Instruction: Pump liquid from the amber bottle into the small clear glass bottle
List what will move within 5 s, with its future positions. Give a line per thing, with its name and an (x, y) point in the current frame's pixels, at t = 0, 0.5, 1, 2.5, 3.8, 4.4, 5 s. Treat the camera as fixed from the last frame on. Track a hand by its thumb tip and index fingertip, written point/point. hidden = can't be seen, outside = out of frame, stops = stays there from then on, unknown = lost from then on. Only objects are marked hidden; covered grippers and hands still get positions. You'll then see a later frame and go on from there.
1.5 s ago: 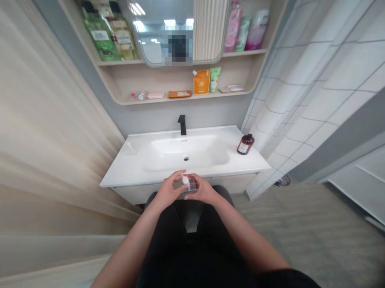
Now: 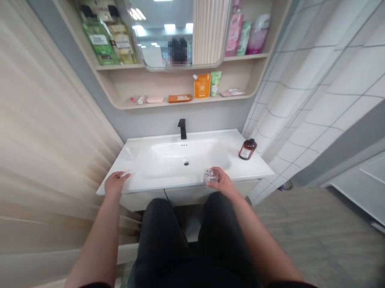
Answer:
amber bottle: (247, 150) (247, 150) (247, 150) (174, 186) (177, 194) (178, 198) (179, 197)
small clear glass bottle: (211, 176) (236, 167) hidden (241, 166) stops
black bottle cap: (252, 141) (252, 141) (252, 141) (176, 180) (178, 187) (177, 193) (248, 164)
left hand: (130, 173)/(124, 175) (130, 172)/(122, 173) (200, 149)/(196, 143) (179, 192)/(174, 175) (184, 201)/(179, 183) (185, 206)/(181, 192) (185, 208)/(180, 186)
right hand: (206, 184)/(210, 171) (228, 172)/(235, 164) unknown

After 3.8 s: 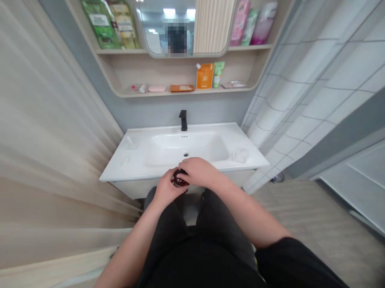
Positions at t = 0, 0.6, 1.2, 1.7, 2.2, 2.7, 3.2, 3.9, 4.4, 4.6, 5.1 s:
amber bottle: (180, 179) (181, 183) (182, 182) (179, 179) (174, 175) (166, 171) (167, 149) (175, 149) stops
small clear glass bottle: (240, 156) (240, 156) (240, 156) (240, 156) (240, 156) (228, 149) (188, 150) (189, 152) stops
black bottle cap: (181, 172) (181, 177) (248, 152) (254, 155) (251, 155) stops
left hand: (186, 186)/(182, 169) (187, 190)/(183, 177) (187, 192)/(183, 172) (186, 186)/(180, 169) (180, 181)/(172, 164) (174, 174)/(164, 162) (173, 153)/(165, 142) (177, 155)/(175, 143) (176, 155)/(177, 144) stops
right hand: (181, 175)/(182, 174) (185, 180)/(181, 186) (246, 156)/(252, 154) (252, 156)/(255, 155) (245, 160)/(251, 144) (221, 155)/(226, 145) (184, 157)/(188, 146) (185, 160)/(187, 147) stops

